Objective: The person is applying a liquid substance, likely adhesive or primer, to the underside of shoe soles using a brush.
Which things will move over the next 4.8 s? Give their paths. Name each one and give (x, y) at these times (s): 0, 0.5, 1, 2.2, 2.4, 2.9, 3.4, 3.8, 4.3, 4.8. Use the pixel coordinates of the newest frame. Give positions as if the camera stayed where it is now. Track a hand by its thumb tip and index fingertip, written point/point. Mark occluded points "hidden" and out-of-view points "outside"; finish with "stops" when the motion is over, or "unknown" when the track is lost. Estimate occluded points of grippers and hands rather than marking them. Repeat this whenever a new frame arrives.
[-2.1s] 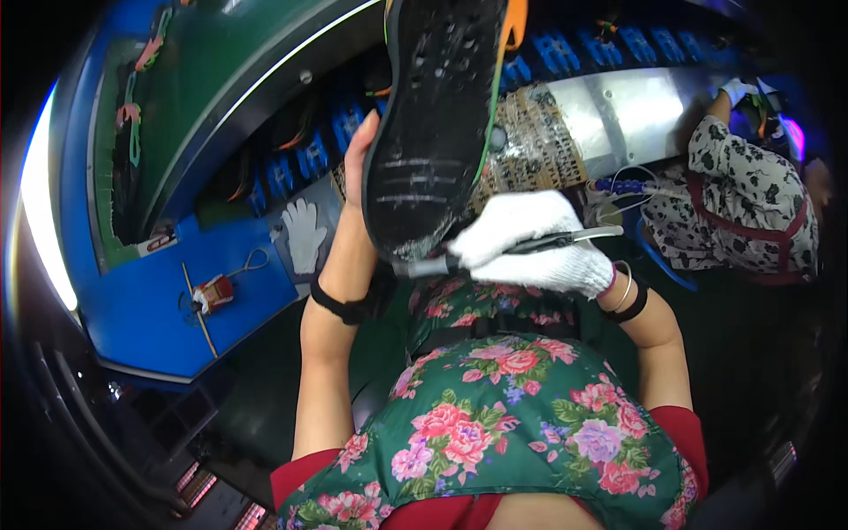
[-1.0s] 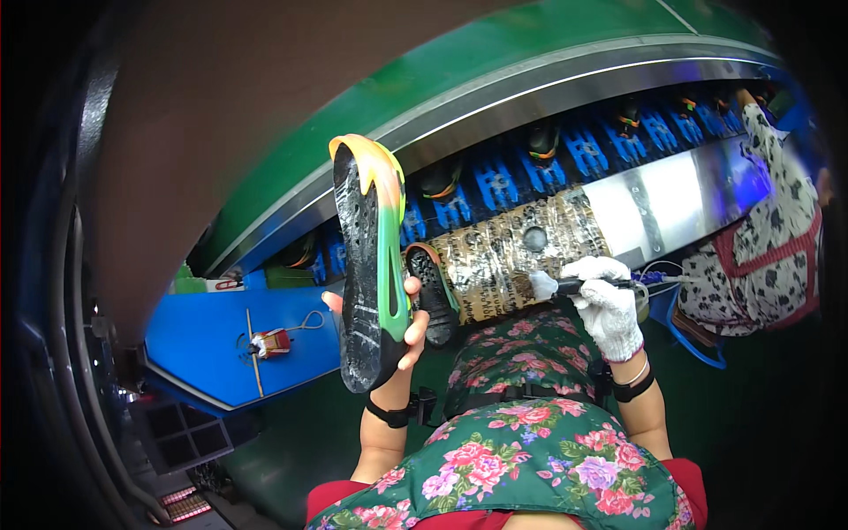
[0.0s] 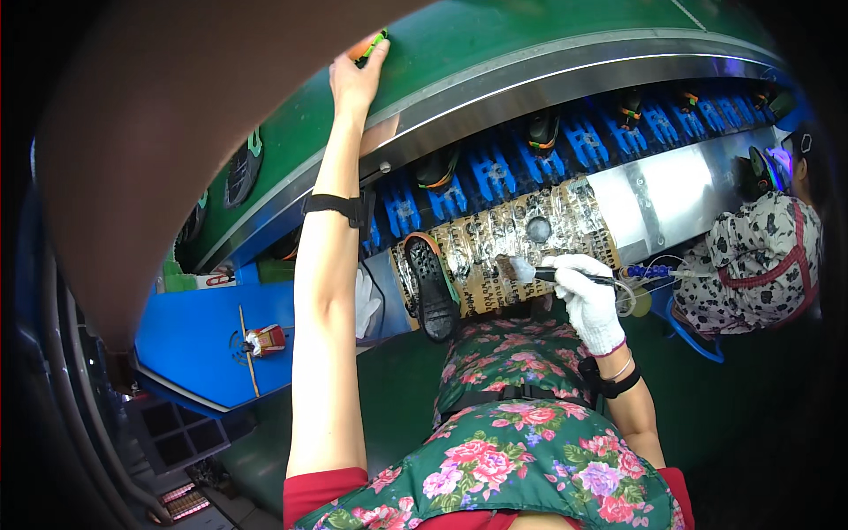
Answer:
glue brush with black handle and feed tube: (545, 274) (594, 273) (532, 272) (538, 235) (528, 255) (525, 288) (530, 289) (520, 312) (529, 311) (535, 310)
black shoe sole with orange and green trim: (364, 46) (404, 180) (469, 252) (495, 240) (480, 240) (473, 234) (487, 229) (466, 216) (449, 213) (442, 205)
left hand: (385, 42)/(351, 38) (403, 248)/(373, 206) (424, 279)/(489, 228) (439, 256)/(496, 225) (436, 254)/(499, 228) (438, 258)/(496, 235) (446, 247)/(536, 257) (426, 247)/(509, 223) (407, 233)/(499, 220) (418, 226)/(492, 214)
right hand: (561, 276)/(557, 265) (608, 276)/(601, 260) (549, 300)/(553, 287) (540, 291)/(535, 263) (541, 302)/(537, 269) (530, 318)/(524, 299) (528, 330)/(522, 309) (527, 339)/(528, 318) (536, 338)/(537, 325) (545, 331)/(548, 319)

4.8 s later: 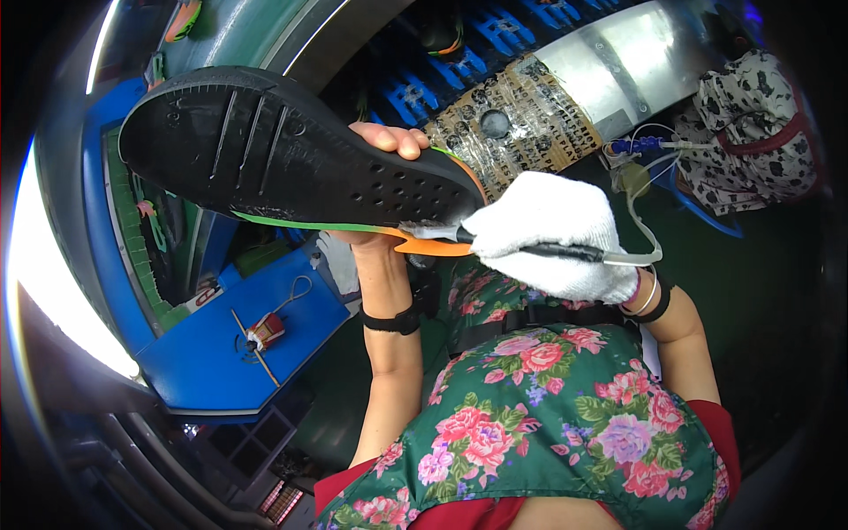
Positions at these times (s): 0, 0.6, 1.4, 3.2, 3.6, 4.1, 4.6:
glue brush with black handle and feed tube: (469, 236) (465, 252) (483, 250) (488, 248) (484, 226) (493, 263) (485, 251)
black shoe sole with orange and green trim: (307, 162) (302, 158) (313, 153) (400, 113) (430, 114) (483, 130) (468, 136)
left hand: (294, 194)/(371, 144) (282, 193)/(363, 124) (279, 202)/(378, 126) (284, 130)/(434, 83) (309, 105)/(459, 76) (415, 74)/(481, 116) (406, 76)/(480, 109)
right hand: (491, 256)/(486, 244) (480, 289)/(462, 279) (500, 287)/(484, 279) (504, 267)/(492, 250) (506, 258)/(489, 249) (523, 280)/(504, 274) (523, 269)/(505, 262)

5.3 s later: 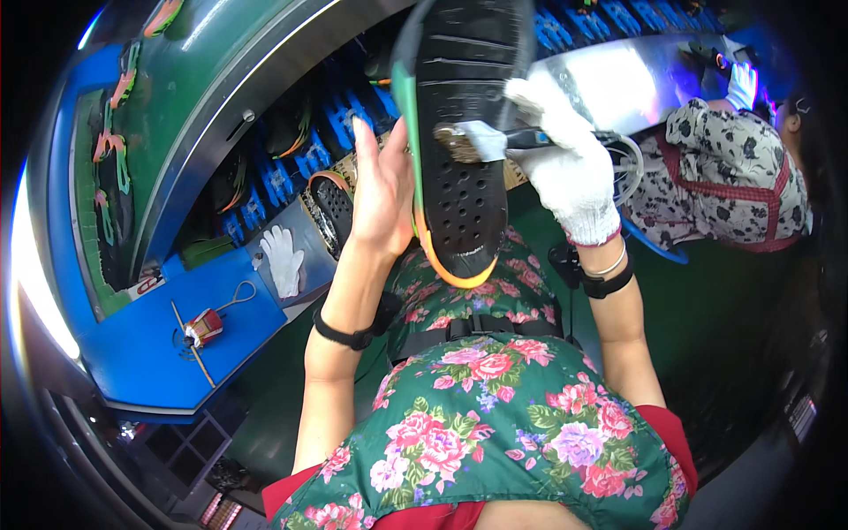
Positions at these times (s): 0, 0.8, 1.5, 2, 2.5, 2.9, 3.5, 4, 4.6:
glue brush with black handle and feed tube: (522, 139) (588, 157) (559, 164) (505, 167) (476, 193) (466, 182) (429, 159) (405, 169) (388, 193)
black shoe sole with orange and green trim: (461, 135) (538, 142) (510, 139) (434, 156) (401, 179) (416, 178) (409, 190) (391, 178) (340, 170)
left hand: (353, 121)/(434, 102) (425, 272)/(447, 198) (271, 51)/(239, 47) (396, 158)/(421, 165) (366, 161)/(417, 130) (337, 197)/(414, 175) (361, 192)/(429, 157) (346, 202)/(423, 160) (291, 194)/(382, 121)
right hand: (559, 121)/(511, 89) (557, 160)/(580, 113) (583, 159)/(559, 122) (516, 147)/(477, 126) (471, 222)/(455, 195) (473, 219)/(468, 190) (463, 229)/(441, 191) (427, 237)/(390, 206) (400, 246)/(376, 231)

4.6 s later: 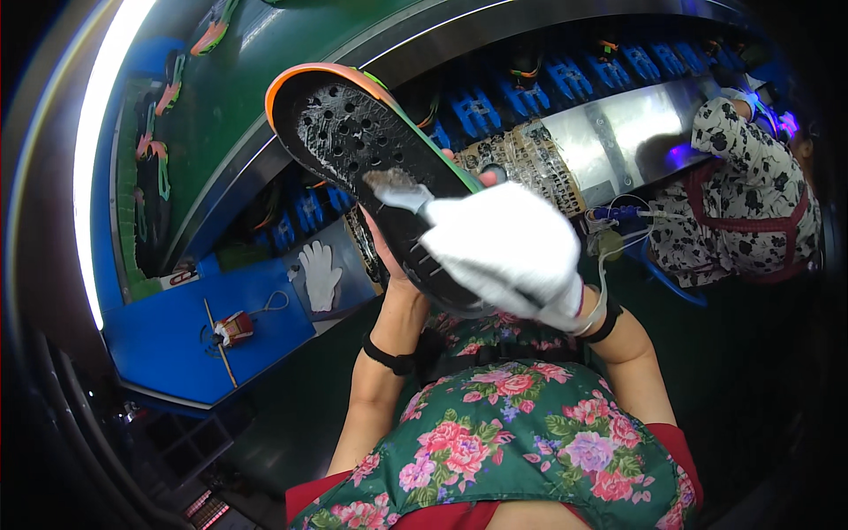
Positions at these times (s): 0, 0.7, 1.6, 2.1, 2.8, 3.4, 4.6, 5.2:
glue brush with black handle and feed tube: (440, 212) (419, 289) (417, 277) (422, 325) (424, 333) (419, 258) (514, 202) (540, 207)
black shoe sole with orange and green trim: (391, 188) (353, 182) (332, 162) (362, 157) (408, 173) (385, 182) hidden hidden
left hand: (341, 207)/(433, 145) (304, 199)/(378, 121) (272, 197)/(398, 129) (282, 172)/(412, 141) (319, 166)/(410, 157) (329, 185)/(395, 154) outside (307, 213)/(277, 185)
right hand: (447, 263)/(427, 247) (432, 312)/(410, 295) (434, 303)/(422, 289) (444, 333)/(427, 321) (447, 347)/(426, 342) (437, 274)/(424, 255) (530, 205)/(520, 188) (559, 208)/(549, 188)

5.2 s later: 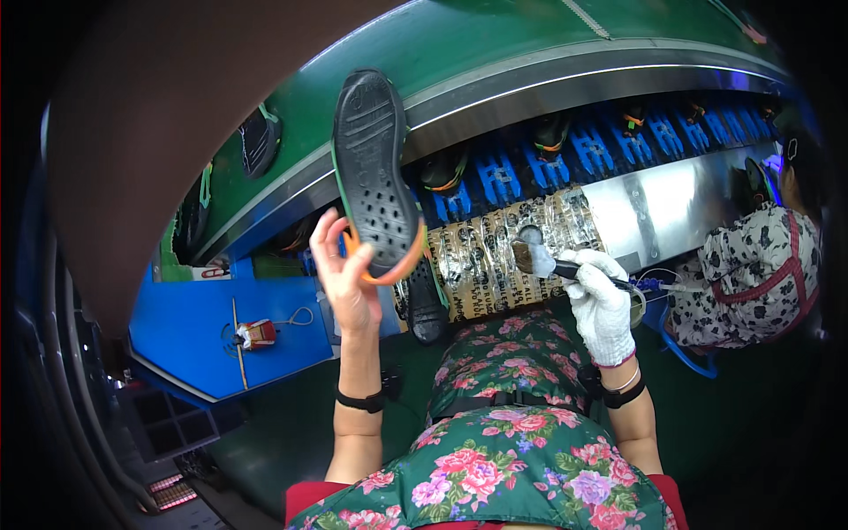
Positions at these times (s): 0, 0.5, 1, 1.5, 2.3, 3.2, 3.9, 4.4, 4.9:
glue brush with black handle and feed tube: (567, 269) (491, 259) (508, 206) (510, 228) (486, 276) (490, 302) (483, 318) (497, 315) (502, 313)
black shoe sole with orange and green trim: (375, 179) (439, 245) (481, 265) (473, 266) (456, 248) (446, 236) (417, 228) (411, 217) (406, 208)
left hand: (363, 240)/(340, 210) (421, 280)/(465, 231) (416, 267)/(482, 230) (415, 276)/(486, 244) (412, 258)/(492, 249) (388, 247)/(491, 247) (347, 236)/(454, 226) (369, 233)/(459, 225) (376, 230)/(457, 217)
right hand: (583, 271)/(577, 253) (505, 279)/(505, 254) (525, 281)/(514, 256) (506, 295)/(490, 266) (492, 313)/(476, 293) (491, 331)/(484, 314) (496, 341)/(495, 325) (503, 340)/(504, 327) (507, 345)/(506, 326)

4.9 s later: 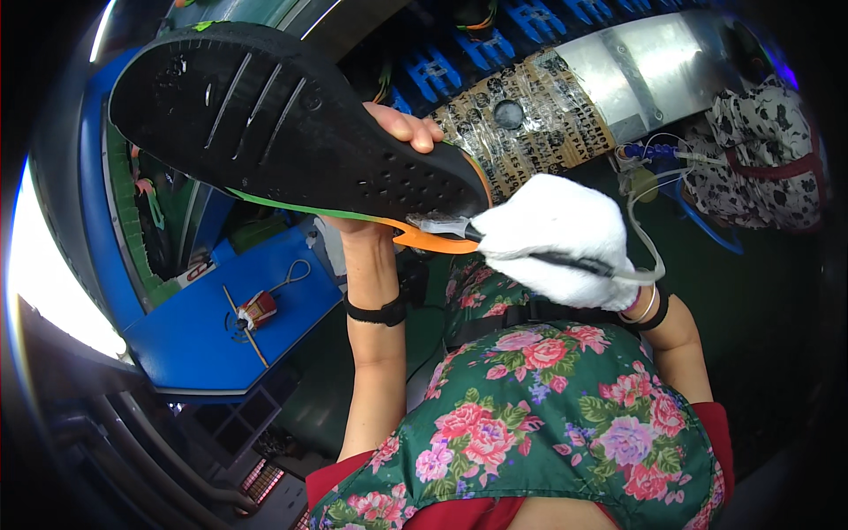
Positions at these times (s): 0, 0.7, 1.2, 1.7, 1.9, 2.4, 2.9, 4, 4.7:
glue brush with black handle and feed tube: (478, 231) (473, 241) (480, 227) (472, 253) (481, 245) (490, 237) (485, 294) (505, 165) (483, 190)
black shoe sole with orange and green trim: (311, 143) (308, 125) (309, 125) (316, 132) (326, 134) (383, 127) (416, 128) (453, 157) (427, 155)
left hand: (287, 184)/(383, 129) (256, 183)/(384, 104) (259, 173)/(383, 105) (271, 169)/(373, 116) (265, 170)/(383, 121) (298, 158)/(435, 120) (281, 137)/(455, 90) (415, 133)/(479, 126) (355, 215)/(444, 134)
right hand: (495, 267)/(486, 248) (481, 287)/(461, 277) (496, 261)/(479, 244) (494, 275)/(488, 254) (503, 265)/(497, 246) (509, 257)/(505, 245) (508, 312)/(498, 297) (529, 181)/(521, 165) (505, 223)/(495, 212)

